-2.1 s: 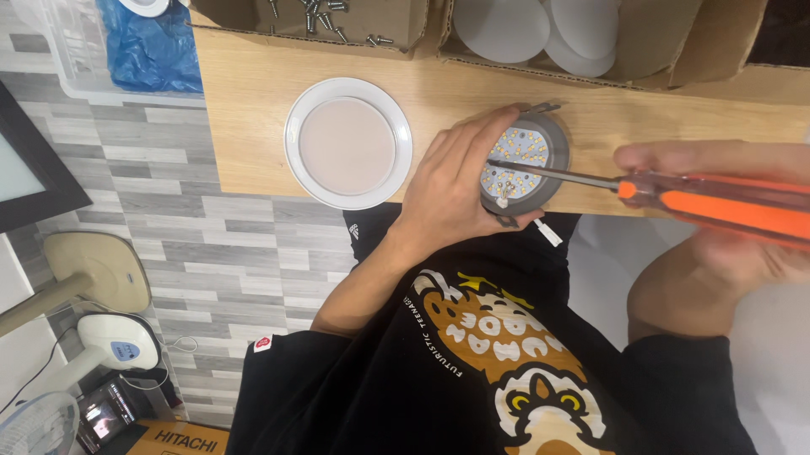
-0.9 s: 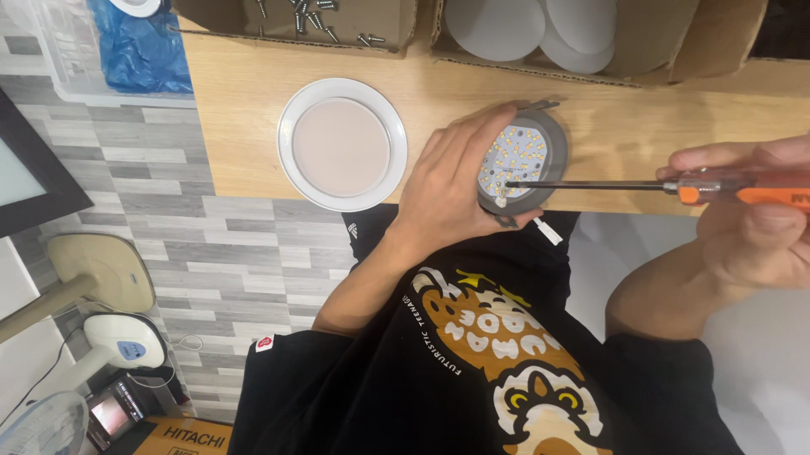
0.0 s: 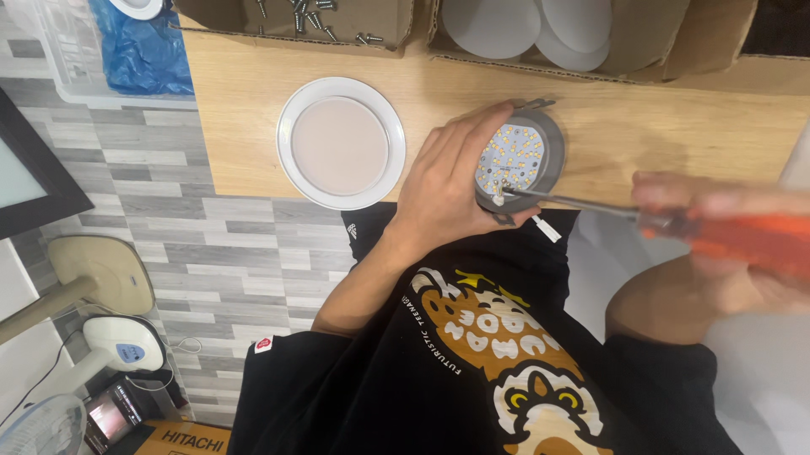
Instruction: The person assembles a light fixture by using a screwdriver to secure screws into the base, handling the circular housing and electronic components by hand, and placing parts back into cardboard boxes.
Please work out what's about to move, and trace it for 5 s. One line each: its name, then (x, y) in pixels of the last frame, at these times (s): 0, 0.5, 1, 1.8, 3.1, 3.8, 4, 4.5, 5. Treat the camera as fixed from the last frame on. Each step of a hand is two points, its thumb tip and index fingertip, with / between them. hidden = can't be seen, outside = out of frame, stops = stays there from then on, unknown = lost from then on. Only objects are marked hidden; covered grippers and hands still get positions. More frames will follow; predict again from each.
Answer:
orange-handled screwdriver: (683, 226) (659, 275) (673, 218) (668, 209) (703, 205) (653, 204) (581, 194) (570, 178) (580, 182)
grey round LED housing: (518, 158) (521, 156) (516, 164) (551, 239) (555, 206) (489, 208) (405, 260) (410, 156) outside
left hand: (543, 205)/(506, 113) (545, 203)/(507, 112) (535, 210)/(503, 116) (549, 320)/(561, 184) (481, 254)/(517, 166) (431, 205)/(508, 157) (374, 344)/(430, 113) unknown
right hand: (720, 269)/(707, 205) (705, 319)/(630, 251) (650, 199)/outside (604, 172)/(613, 180) (669, 163)/(642, 174) (617, 214)/(628, 163) (531, 194)/(559, 155) (523, 169)/(545, 145) (555, 175)/(543, 147)

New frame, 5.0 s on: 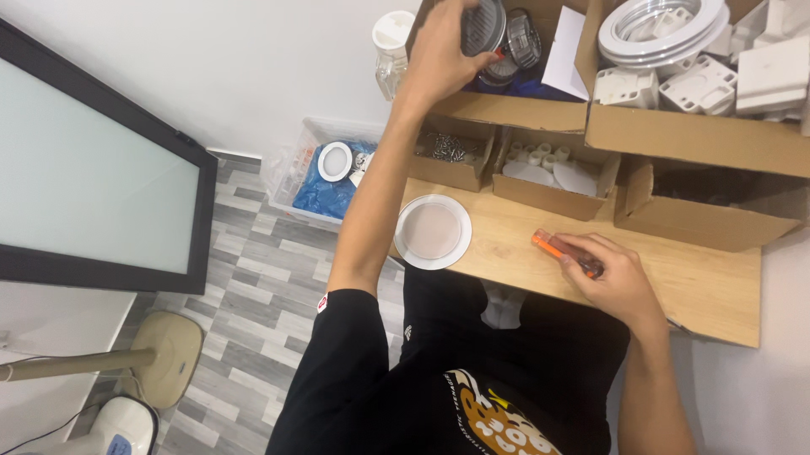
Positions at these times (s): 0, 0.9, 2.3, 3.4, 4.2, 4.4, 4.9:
orange-handled screwdriver: (582, 263) (575, 246) (583, 245) stops
grey round LED housing: (478, 25) hidden (490, 66) stops
white trim ring: (433, 231) (435, 232) (575, 291) (580, 274) (577, 253) (570, 240) (577, 238)
frosted diffuser disc: (432, 233) (433, 233) (531, 184) (563, 173) stops
left hand: (499, 55)/(478, 4) (447, 248)/(431, 201) (515, 173)/(535, 174) (538, 252)/(559, 250) (535, 237)/(542, 239) (534, 224)/(533, 240) (531, 235)/(528, 213)
right hand: (565, 257)/(558, 240) (570, 243)/(548, 239) (608, 302)/(572, 292) (611, 282)/(607, 256) (622, 250)/(643, 236) (616, 250)/(638, 235) (620, 255)/(636, 242)

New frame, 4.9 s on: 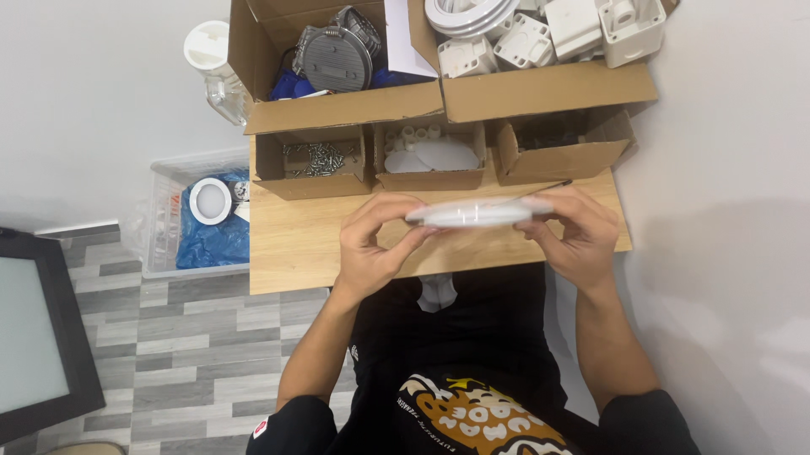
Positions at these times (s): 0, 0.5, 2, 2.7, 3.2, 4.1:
white round light cover with diffuser: (210, 201) (210, 201) (210, 201) (208, 199) (204, 200) (42, 374)
left hand: (437, 230)/(427, 210) (423, 216)/(418, 200) (284, 238)/(289, 228) (219, 181)/(190, 196) (226, 186)/(186, 193) (169, 387)/(67, 332)
right hand: (519, 220)/(528, 203) (519, 200)/(520, 197) (461, 262)/(453, 265) (344, 277)/(344, 272) (346, 276)/(345, 275) (343, 303)/(335, 289)

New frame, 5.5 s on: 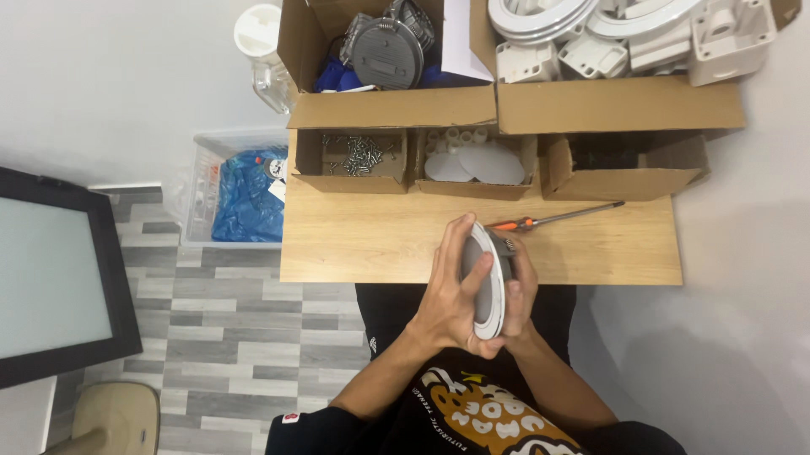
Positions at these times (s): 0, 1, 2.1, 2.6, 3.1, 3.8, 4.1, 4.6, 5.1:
orange-handled screwdriver: (528, 224) (528, 224) (528, 224) (532, 231) (570, 252) (635, 286) (636, 288) (641, 292) (632, 300)
grey round LED housing: (502, 268) (493, 258) (507, 268) (483, 270) stops
white round light cover with diffuser: (480, 278) (403, 254) (382, 247) stops
left hand: (505, 353)/(490, 256) (355, 261)/(387, 226) (529, 315)/(486, 229) (510, 305)/(462, 240) (507, 293)/(462, 236) stops
right hand: (511, 288)/(481, 234) (504, 273)/(488, 215) (554, 238)/(504, 239) (523, 228)/(516, 218) unknown

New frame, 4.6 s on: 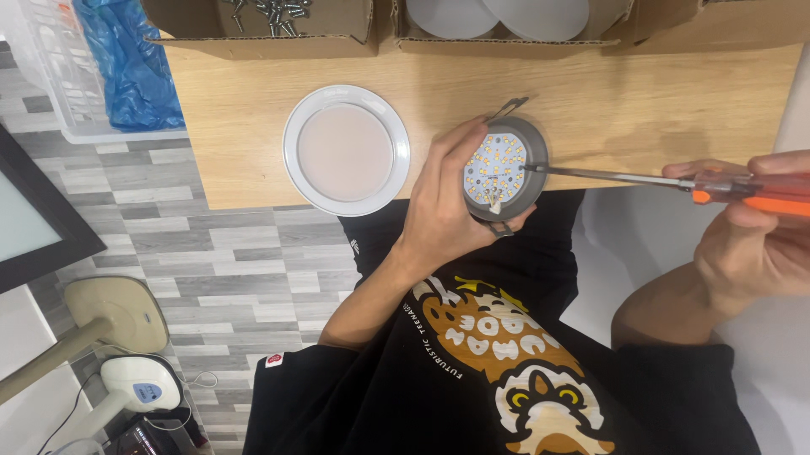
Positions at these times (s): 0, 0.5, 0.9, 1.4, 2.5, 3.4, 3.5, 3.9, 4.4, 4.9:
orange-handled screwdriver: (715, 190) (704, 204) (692, 200) (695, 194) (706, 137) (681, 148) (681, 152) (685, 146) (693, 125) (669, 154)
right hand: (757, 189)/(741, 185) (726, 211)/(722, 204) (677, 212)/(714, 181) (650, 201)/(688, 195) (724, 113)/(730, 114) (632, 148)/(687, 121) (614, 143)/(673, 147) (624, 164)/(660, 124) (672, 106)/(693, 99) (676, 169)/(676, 125)

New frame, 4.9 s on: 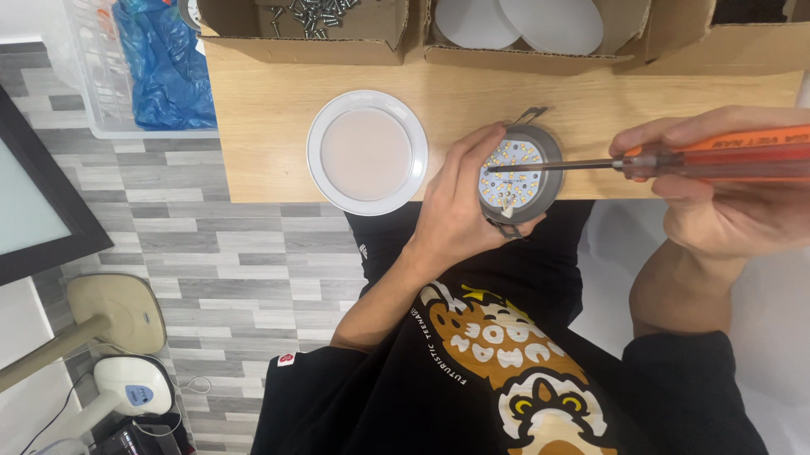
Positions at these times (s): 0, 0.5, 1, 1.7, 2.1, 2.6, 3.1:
orange-handled screwdriver: (664, 163) (663, 168) (643, 192) (672, 197) (676, 206) (676, 208) (646, 221)
right hand: (671, 177)/(672, 139) (670, 186)/(674, 146) (711, 233)/(629, 195) (666, 213)/(668, 164) (678, 222)/(676, 177) (677, 226)/(676, 175) (633, 234)/(621, 194)

